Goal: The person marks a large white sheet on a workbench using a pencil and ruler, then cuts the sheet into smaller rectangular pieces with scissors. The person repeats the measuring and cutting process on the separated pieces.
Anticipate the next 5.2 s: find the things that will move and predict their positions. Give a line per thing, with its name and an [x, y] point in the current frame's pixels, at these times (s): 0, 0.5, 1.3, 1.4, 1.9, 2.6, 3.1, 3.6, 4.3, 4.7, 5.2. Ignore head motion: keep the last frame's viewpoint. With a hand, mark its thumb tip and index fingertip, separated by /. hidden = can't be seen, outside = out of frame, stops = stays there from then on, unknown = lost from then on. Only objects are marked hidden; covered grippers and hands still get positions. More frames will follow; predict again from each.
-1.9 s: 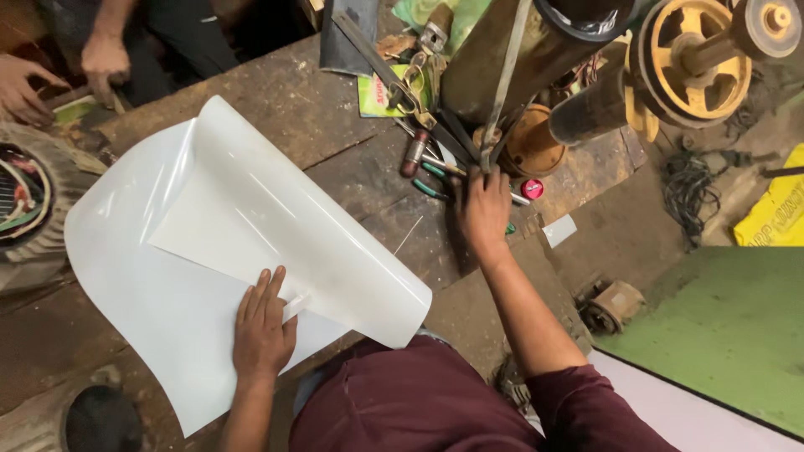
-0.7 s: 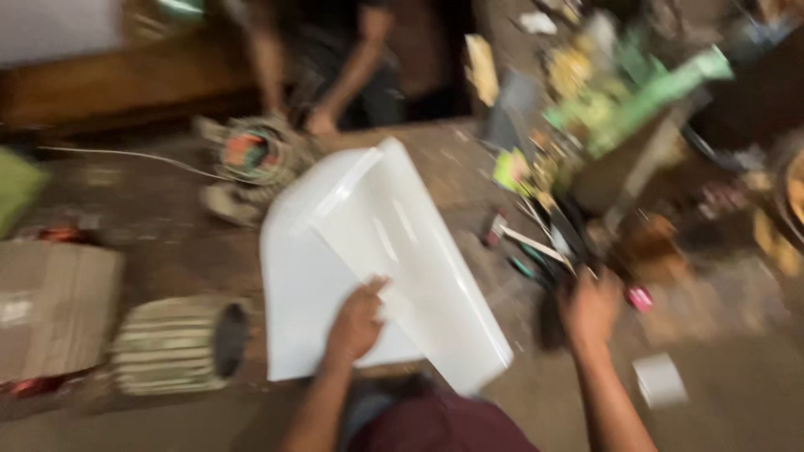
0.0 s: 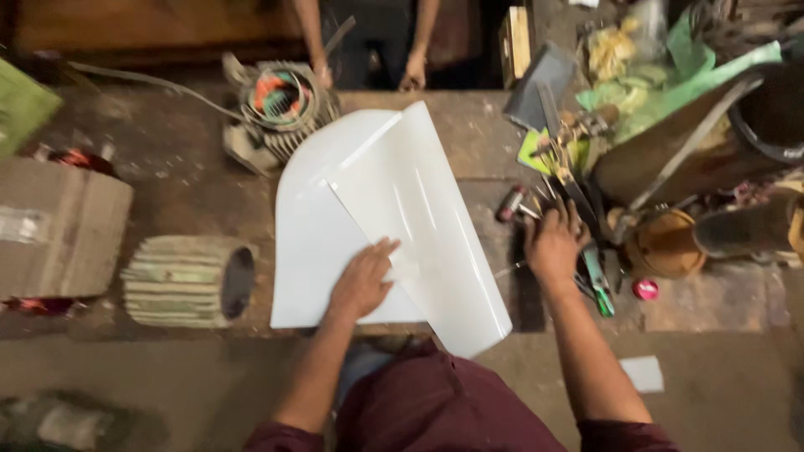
large glossy white sheet: [383, 232] [389, 221] [459, 238] [459, 235] [457, 237] [441, 210] stops
small white template strip: [404, 270] [331, 250] [369, 263] [368, 254] [376, 228] [357, 161] stops
black and yellow pencil: hidden hidden [412, 292] [414, 298] [410, 302] [414, 300] [413, 302] [414, 300] [404, 213] [388, 159] [404, 197]
left hand: [389, 283]/[393, 259] [350, 262]/[325, 255] [361, 264]/[348, 260] [360, 257]/[347, 251] [365, 252]/[367, 225] [357, 186]/[351, 159] [358, 184]/[350, 157] [358, 185]/[350, 158] [367, 187]/[365, 152] stops
right hand: [529, 220]/[550, 213] [504, 258]/[533, 247] [401, 281]/[402, 268] [401, 284]/[405, 271] [400, 285]/[405, 274] [406, 294]/[404, 282] [406, 291]/[405, 281] [407, 291]/[405, 280] [396, 204]/[396, 198] [376, 153]/[377, 147] [386, 193]/[389, 190]

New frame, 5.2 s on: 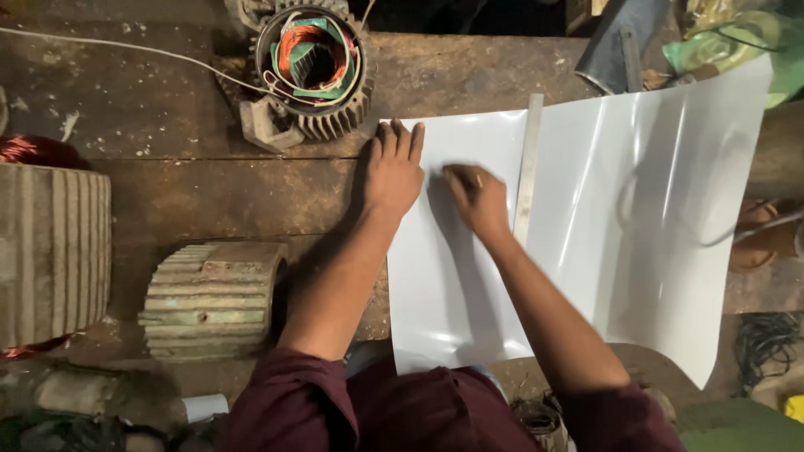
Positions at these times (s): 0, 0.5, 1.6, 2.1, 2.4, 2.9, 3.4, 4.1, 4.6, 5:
small white template strip: [411, 127] [420, 246] [406, 195] [411, 193] [414, 197] [410, 197] [406, 239] [401, 297] [401, 296] [412, 303]
black and yellow pencil: [470, 180] [480, 274] [475, 267] [475, 264] [449, 213] [450, 210] [467, 296] [464, 285] [464, 287] [453, 302]
left hand: [416, 165]/[417, 121] [417, 272]/[412, 240] [415, 228]/[403, 192] [415, 227]/[405, 189] [414, 227]/[413, 185] [413, 227]/[412, 184] [411, 329]/[407, 293] [407, 334]/[393, 297] [408, 335]/[392, 297] [408, 338]/[403, 295]
right hand: [448, 175]/[450, 169] [462, 270]/[461, 259] [462, 265]/[461, 253] [458, 255]/[456, 245] [435, 207]/[436, 196] [434, 208]/[433, 200] [454, 287]/[451, 273] [453, 285]/[451, 272] [453, 287]/[450, 273] [436, 303]/[434, 295]

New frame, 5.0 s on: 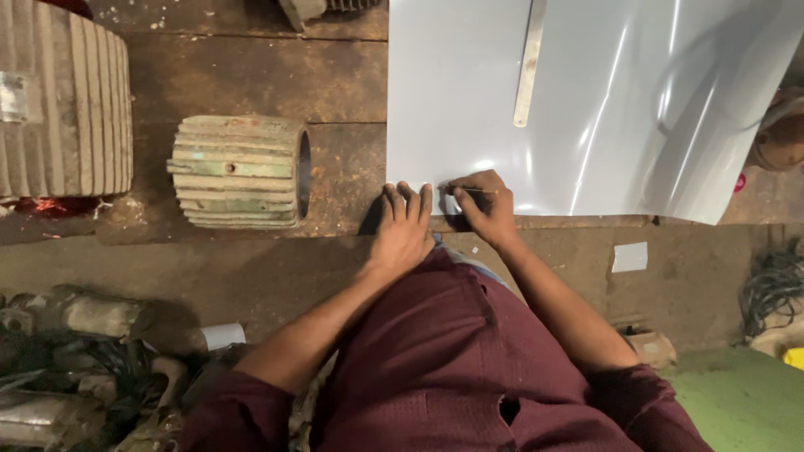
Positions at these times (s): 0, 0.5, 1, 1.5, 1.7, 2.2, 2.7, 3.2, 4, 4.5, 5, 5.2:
black and yellow pencil: [474, 190] [466, 198] [476, 190] [519, 130] [514, 124] [485, 181] [459, 180] stops
steel ruler: [531, 48] [531, 48] [531, 48] [529, 27] [519, 31] [423, 128] [420, 70] [423, 71] [426, 65] stops
left hand: [427, 229]/[423, 183] [424, 226]/[423, 183] [423, 233]/[419, 193] [409, 183]/[406, 161] [420, 137]/[412, 101] [444, 139]/[431, 86] [440, 76]/[425, 11] [425, 114]/[424, 14] [429, 109]/[430, 9] stops
right hand: [457, 190]/[455, 183] [448, 197]/[445, 188] [460, 187]/[457, 181] [518, 119]/[519, 102] [510, 110]/[515, 91] [474, 186]/[475, 174] [457, 192]/[449, 172] stops

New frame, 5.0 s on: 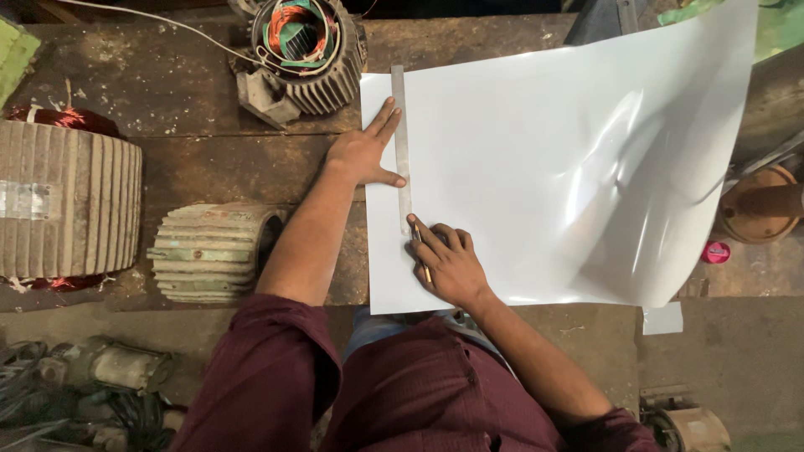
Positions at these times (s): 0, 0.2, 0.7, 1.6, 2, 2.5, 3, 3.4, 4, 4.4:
black and yellow pencil: [422, 256] [423, 255] [424, 254] [451, 224] [432, 191] [419, 82] [442, 263] [439, 233] [435, 237] [435, 242]
steel ruler: [402, 151] [402, 149] [403, 149] [404, 148] [404, 148] [406, 148] [402, 165] [402, 219] stops
left hand: [398, 192]/[395, 108] [398, 195]/[395, 109] [399, 194]/[395, 108] [401, 193]/[398, 106] [401, 193]/[397, 106] [405, 193]/[396, 108] [400, 211]/[393, 125] [400, 266]/[392, 182] stops
right hand: [421, 268]/[414, 246] [421, 268]/[415, 244] [421, 268]/[416, 245] [446, 217]/[439, 208] [420, 186]/[419, 173] [407, 76]/[408, 66] [438, 267]/[427, 243] [418, 261]/[429, 222] [410, 287]/[425, 228] [411, 293]/[426, 231]

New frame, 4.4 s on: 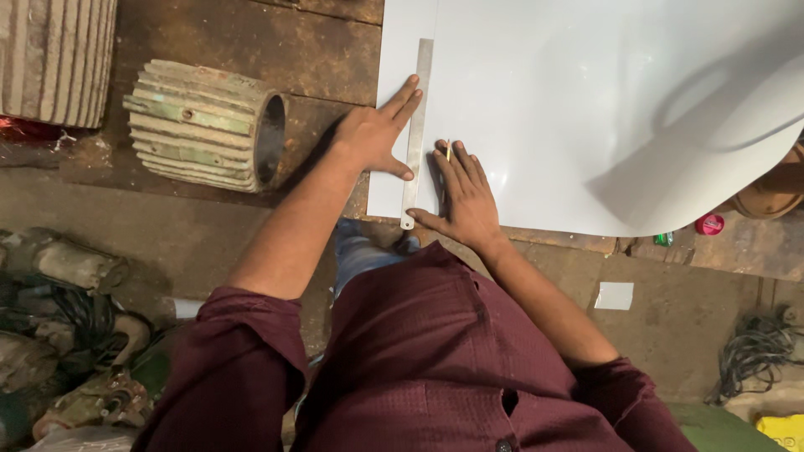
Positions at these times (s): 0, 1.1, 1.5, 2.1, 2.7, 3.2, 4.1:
large glossy white sheet: [578, 94] [578, 94] [578, 94] [578, 94] [578, 94] [546, 107] [554, 107]
black and yellow pencil: [447, 163] [446, 176] [461, 173] [445, 179] [446, 233] [470, 186] [728, 255]
steel ruler: [416, 134] [417, 135] [419, 134] [419, 133] [418, 133] [349, 135] [348, 110]
left hand: [403, 185]/[413, 88] [405, 188]/[413, 89] [407, 186]/[416, 88] [406, 187]/[415, 88] [408, 184]/[415, 90] [374, 142]/[357, 121] [465, 181]/[456, 166]
right hand: [411, 214]/[439, 150] [413, 216]/[441, 156] [451, 170]/[448, 159] [435, 171]/[432, 156] [434, 225]/[433, 219] [463, 179]/[462, 148] [716, 230]/[749, 232]

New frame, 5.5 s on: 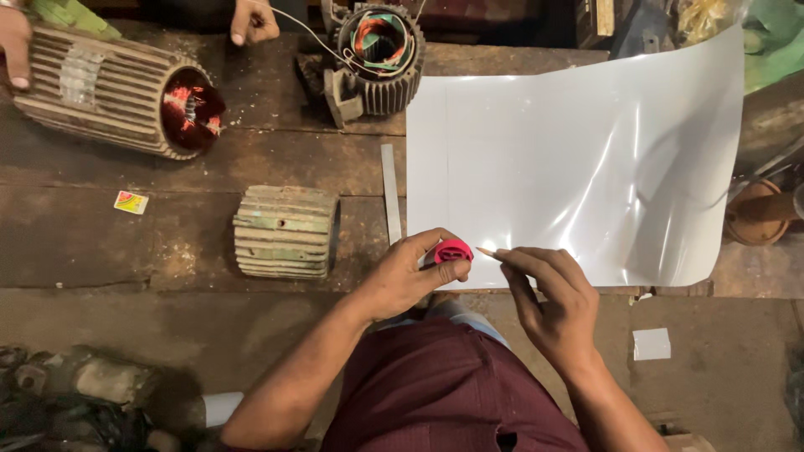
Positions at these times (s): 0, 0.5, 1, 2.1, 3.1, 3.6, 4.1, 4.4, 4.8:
black and yellow pencil: [495, 255] [478, 269] [470, 262] [478, 281] [476, 293] [479, 293] [489, 280] [516, 273] [561, 267]
round pink pencil sharpener: [454, 252] [457, 255] [446, 248] [465, 254] [451, 267] [462, 272] [439, 230] [448, 236] [504, 278]
left hand: [468, 267]/[465, 263] [469, 266]/[463, 258] [460, 251]/[459, 258] [478, 262]/[465, 259] [456, 264]/[449, 268] [479, 285]/[471, 280] [447, 234]/[447, 235] [456, 232]/[452, 240] [504, 282]/[502, 286]
right hand: [506, 265]/[504, 251] [485, 276]/[484, 260] [480, 280]/[482, 259] [490, 277]/[479, 283] [478, 302]/[491, 291] [489, 285]/[488, 284] [508, 279]/[499, 309] [534, 272]/[519, 302] [532, 276]/[536, 274]

